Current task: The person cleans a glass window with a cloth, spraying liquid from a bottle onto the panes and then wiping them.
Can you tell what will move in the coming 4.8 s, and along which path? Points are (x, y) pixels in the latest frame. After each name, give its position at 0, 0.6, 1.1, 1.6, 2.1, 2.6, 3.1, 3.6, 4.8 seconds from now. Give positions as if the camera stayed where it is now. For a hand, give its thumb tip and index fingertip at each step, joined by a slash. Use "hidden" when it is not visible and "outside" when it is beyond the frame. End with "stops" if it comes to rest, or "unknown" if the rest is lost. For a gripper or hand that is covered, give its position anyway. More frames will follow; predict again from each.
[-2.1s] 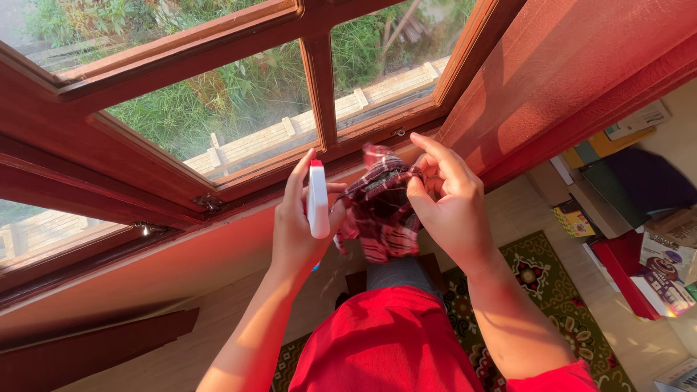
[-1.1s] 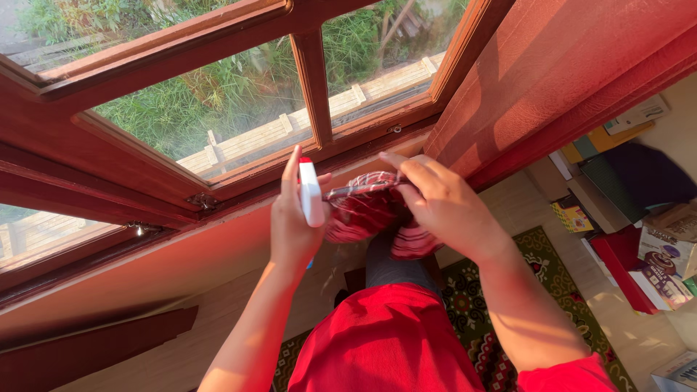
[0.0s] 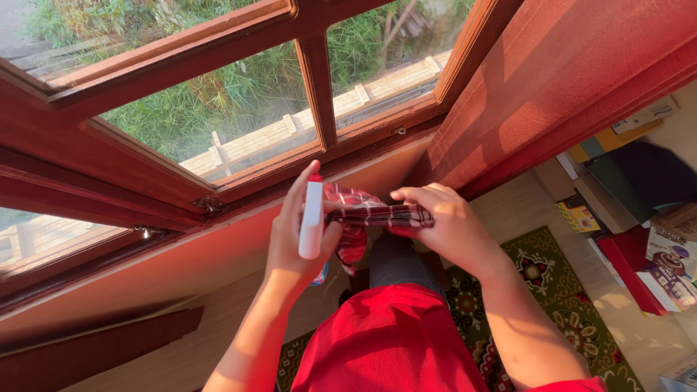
spray bottle with white head and red nozzle: (311, 231) (312, 241) (333, 231) (329, 232) (330, 233) (331, 234) (334, 237) (324, 235) (250, 234)
red plaid cloth: (370, 216) (377, 229) (396, 235) (380, 220) (391, 227) (398, 223) (398, 217) (390, 248) (375, 228)
left hand: (337, 226)/(312, 162) (353, 246)/(317, 177) (376, 228)/(344, 168) (367, 223)/(342, 168) (362, 221)/(341, 164) (367, 221)/(342, 161) (373, 224)/(341, 170) (363, 217)/(331, 168) (294, 224)/(261, 164)
right hand: (404, 223)/(397, 189) (412, 220)/(410, 213) (389, 231)/(394, 212) (382, 221)/(384, 213) (382, 222)/(385, 212) (379, 216)/(386, 206) (379, 216)/(386, 202) (375, 224)/(385, 215) (469, 194)/(462, 182)

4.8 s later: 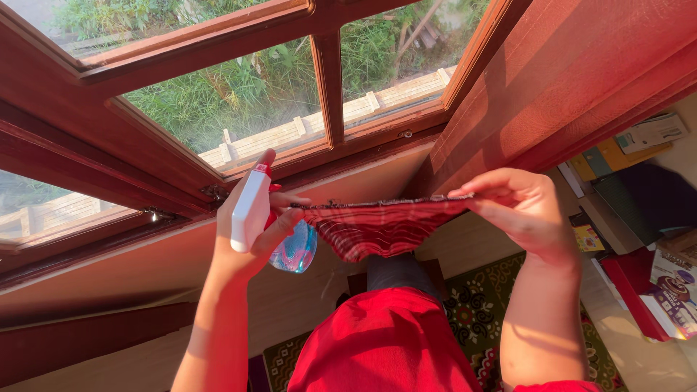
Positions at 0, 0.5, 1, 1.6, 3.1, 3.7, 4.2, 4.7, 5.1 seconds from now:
spray bottle with white head and red nozzle: (256, 220) (287, 213) (330, 238) (330, 236) (344, 251) (315, 218) (297, 214) (334, 221) (325, 219)
red plaid cloth: (379, 224) (382, 210) (388, 207) (383, 204) (393, 204) (387, 228) (400, 196) (393, 210) (402, 187)
left hand: (300, 214)/(273, 154) (322, 196)/(285, 156) (365, 221)/(329, 178) (361, 219)/(329, 177) (369, 238)/(332, 179) (356, 217)/(310, 152) (335, 200)/(281, 145) (376, 230)/(319, 155) (364, 220)/(328, 158)
right hand: (473, 199)/(468, 187) (437, 177)/(439, 169) (378, 226)/(385, 217) (379, 229)/(387, 222) (382, 227)/(404, 198) (417, 210)/(432, 171) (451, 179)/(446, 162) (430, 185)/(429, 185) (464, 163)/(460, 153)

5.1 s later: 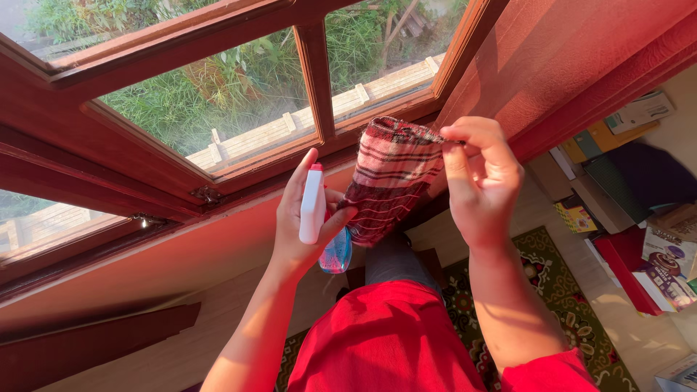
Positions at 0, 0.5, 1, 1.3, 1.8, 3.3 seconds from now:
spray bottle with white head and red nozzle: (314, 216) (308, 216) (299, 216) (296, 216) (304, 217) (341, 244)
red plaid cloth: (389, 177) (382, 191) (353, 206) (350, 206) (364, 210) (408, 233)
left hand: (353, 213)/(313, 153) (349, 210)/(306, 150) (333, 199)/(280, 156) (328, 199)/(275, 156) (340, 206)/(299, 160) (362, 246)/(343, 202)
right hand: (448, 150)/(443, 140) (444, 152)/(449, 120) (367, 209)/(367, 195) (375, 199)/(366, 196) (388, 192)/(365, 185) (431, 213)/(417, 211)

